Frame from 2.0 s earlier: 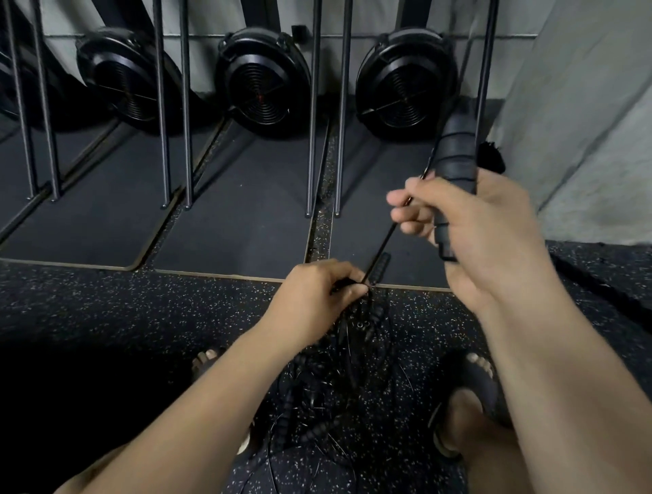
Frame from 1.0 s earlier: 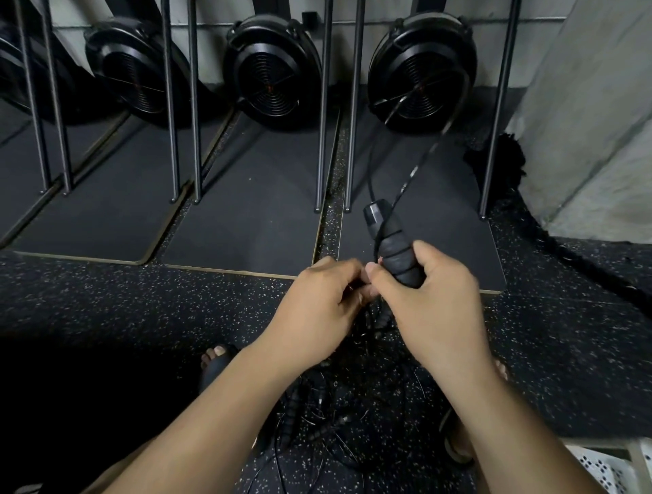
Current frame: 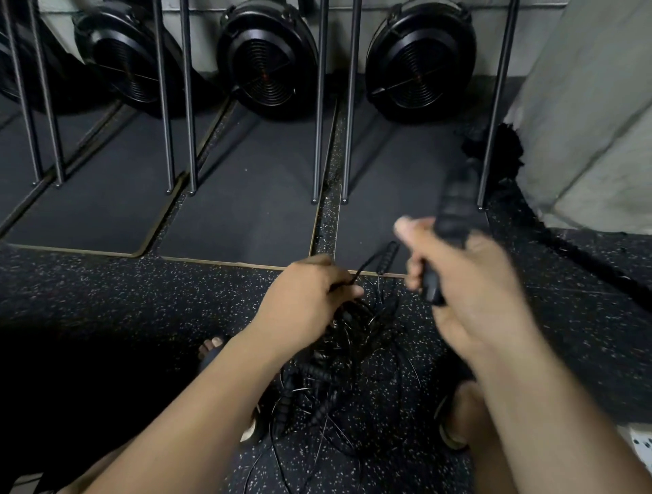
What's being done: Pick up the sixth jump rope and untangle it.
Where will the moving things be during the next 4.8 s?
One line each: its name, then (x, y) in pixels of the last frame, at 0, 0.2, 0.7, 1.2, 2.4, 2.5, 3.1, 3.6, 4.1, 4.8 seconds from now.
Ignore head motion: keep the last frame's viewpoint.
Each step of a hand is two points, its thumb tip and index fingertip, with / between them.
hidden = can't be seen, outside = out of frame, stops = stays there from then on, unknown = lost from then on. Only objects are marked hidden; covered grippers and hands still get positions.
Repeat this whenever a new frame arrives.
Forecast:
black jump rope with foam handles: (387, 265) (382, 273) (380, 271) (409, 263) (367, 266) (373, 266) (384, 266) (371, 271) (399, 248) (368, 271)
left hand: (361, 286)/(348, 294) (368, 284)/(360, 287) (364, 309)/(356, 303) (402, 313)/(397, 298) (360, 294)/(354, 293) (360, 308)/(350, 304) (376, 297)/(367, 298) (365, 288)/(361, 284) (374, 300)/(365, 303) (354, 283)/(359, 285)
right hand: (398, 229)/(410, 232) (371, 255)/(381, 267) (391, 253)/(396, 252) (420, 231)/(436, 234) (360, 249)/(367, 252) (375, 233)/(384, 235) (352, 249)/(387, 262) (363, 263)/(373, 265) (475, 143)/(479, 166) (362, 268)/(377, 272)

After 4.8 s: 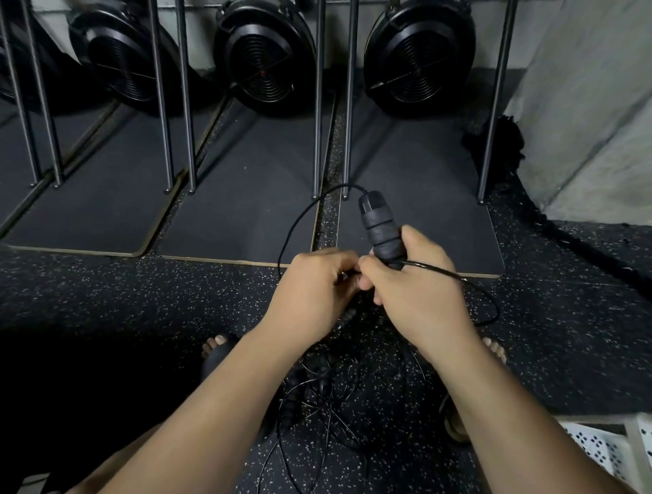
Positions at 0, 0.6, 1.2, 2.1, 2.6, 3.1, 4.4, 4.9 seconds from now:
black jump rope with foam handles: (372, 265) (403, 240) (387, 268) (380, 267) (384, 261) (377, 246) (382, 246) (377, 248)
left hand: (358, 277)/(363, 279) (366, 294)/(355, 296) (379, 278)/(365, 281) (378, 282)/(368, 261) (379, 284)/(365, 247) (344, 242)/(341, 231) (376, 253)/(359, 258) (347, 239)/(337, 234)
right hand: (367, 262)/(381, 265) (480, 140)/(509, 148) (364, 235)/(399, 254) (393, 244)/(398, 239) (408, 224)/(416, 217) (438, 216)/(454, 210) (415, 210)/(426, 211) (422, 213)/(434, 211)

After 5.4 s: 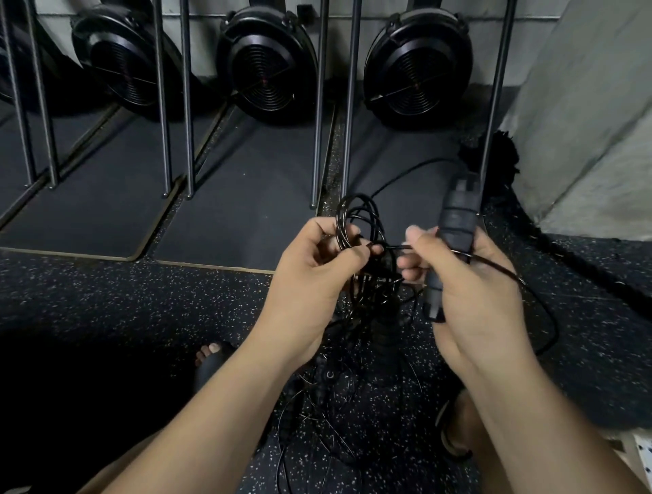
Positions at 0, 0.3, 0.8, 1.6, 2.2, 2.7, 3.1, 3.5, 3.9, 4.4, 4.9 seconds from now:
black jump rope with foam handles: (382, 260) (383, 259) (379, 256) (377, 258) (377, 267) (375, 257) (373, 253) (372, 257) (363, 261) (375, 251) (365, 245)
left hand: (365, 252)/(358, 238) (364, 251)/(358, 236) (356, 245)/(354, 232) (345, 261)/(338, 251) (349, 249)/(342, 224) (353, 251)/(348, 223) (358, 253)/(347, 221) (330, 256)/(347, 225) (351, 243)/(341, 228) (310, 226)/(309, 207) (253, 221)/(256, 195)
right hand: (412, 233)/(426, 236) (436, 226)/(435, 243) (429, 224)/(414, 231) (445, 227)/(447, 224) (398, 268)/(380, 259) (419, 248)/(424, 237) (399, 253)/(414, 244) (399, 254)/(405, 249) (397, 253)/(403, 249) (435, 236)/(452, 239) (441, 227)/(460, 234)

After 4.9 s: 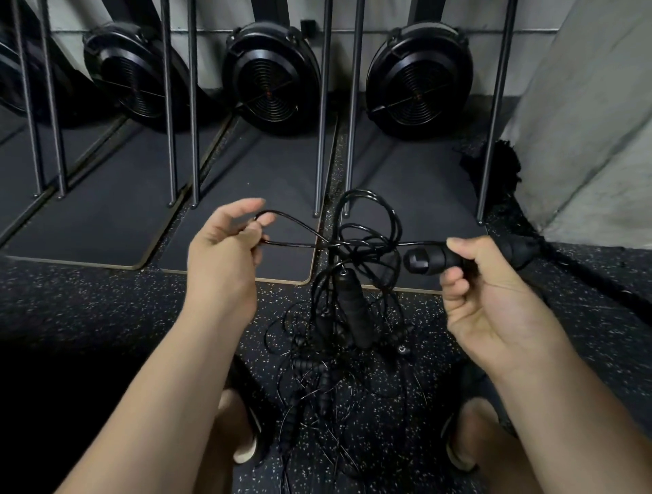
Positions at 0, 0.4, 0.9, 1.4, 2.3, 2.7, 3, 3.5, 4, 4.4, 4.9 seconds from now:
black jump rope with foam handles: (369, 257) (395, 270) (414, 290) (421, 292) (419, 293) (431, 303) (428, 309) (435, 283) (416, 271) (398, 273) (365, 279)
left hand: (258, 232)/(262, 207) (327, 251)/(327, 232) (361, 235)/(402, 251) (413, 292)/(408, 308) (399, 297)/(392, 307) (397, 354)/(396, 283) (420, 337)/(406, 306) (415, 308)/(405, 321) (403, 292)/(374, 307) (383, 275)/(365, 287) (347, 254)/(372, 267)
right hand: (444, 239)/(462, 246) (465, 231)/(473, 235) (452, 212)/(477, 220) (447, 195)/(463, 199) (544, 109)/(523, 160) (521, 114)/(500, 168) (544, 105)/(514, 163) (466, 198)/(507, 192) (496, 217)/(498, 219) (442, 243)/(450, 250) (404, 292)/(403, 265)

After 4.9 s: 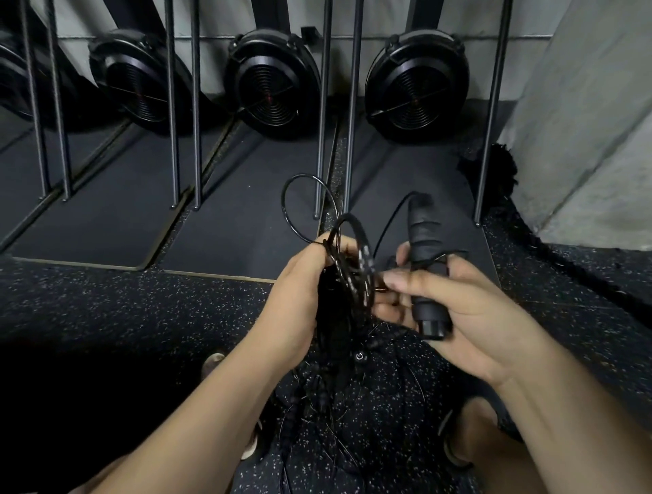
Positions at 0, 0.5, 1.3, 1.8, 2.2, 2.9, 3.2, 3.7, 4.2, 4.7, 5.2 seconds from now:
black jump rope with foam handles: (359, 273) (351, 274) (371, 282) (377, 279) (370, 283) (381, 281) (385, 283) (379, 278) (377, 277) (378, 278) (382, 276)
left hand: (342, 249)/(366, 262) (331, 274)/(348, 279) (358, 278)/(361, 255) (356, 270)/(361, 267) (360, 284)/(353, 284) (374, 288)/(362, 288) (370, 312)/(355, 286) (381, 302)/(370, 278) (375, 293)/(373, 278) (372, 284)/(365, 278) (370, 289)/(368, 280)
right hand: (394, 284)/(394, 259) (374, 282)/(401, 267) (395, 277)/(416, 259) (391, 288)/(402, 272) (383, 286)/(394, 278) (404, 279)/(402, 263) (388, 298)/(394, 271) (379, 294)/(384, 267) (386, 268)/(374, 279) (389, 265)/(389, 271) (425, 260)/(412, 256)

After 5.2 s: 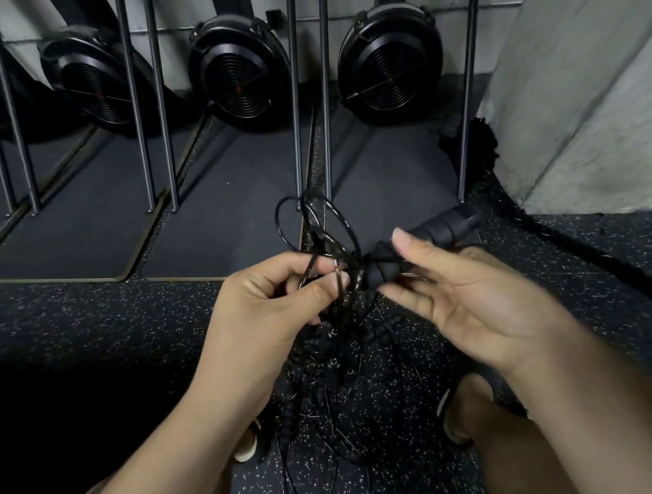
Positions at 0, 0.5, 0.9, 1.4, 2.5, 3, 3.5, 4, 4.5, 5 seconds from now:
black jump rope with foam handles: (354, 265) (348, 253) (349, 254) (345, 256) (376, 256) (361, 271) (362, 286) (368, 301) (336, 261) (351, 254)
left hand: (341, 280)/(338, 270) (302, 259)/(324, 254) (340, 273)/(331, 235) (337, 269)/(314, 228) (365, 284)/(355, 232) (363, 290)/(334, 259) (353, 315)/(325, 298) (348, 316)/(336, 301) (295, 241)/(295, 268) (336, 265)/(339, 277)
right hand: (398, 243)/(386, 240) (388, 238)/(375, 247) (382, 245)/(368, 248) (379, 237)/(354, 250) (404, 218)/(377, 248) (381, 239)/(363, 281) (370, 324)/(375, 299) (397, 261)/(405, 263) (387, 269)/(388, 254) (426, 175)/(362, 212)

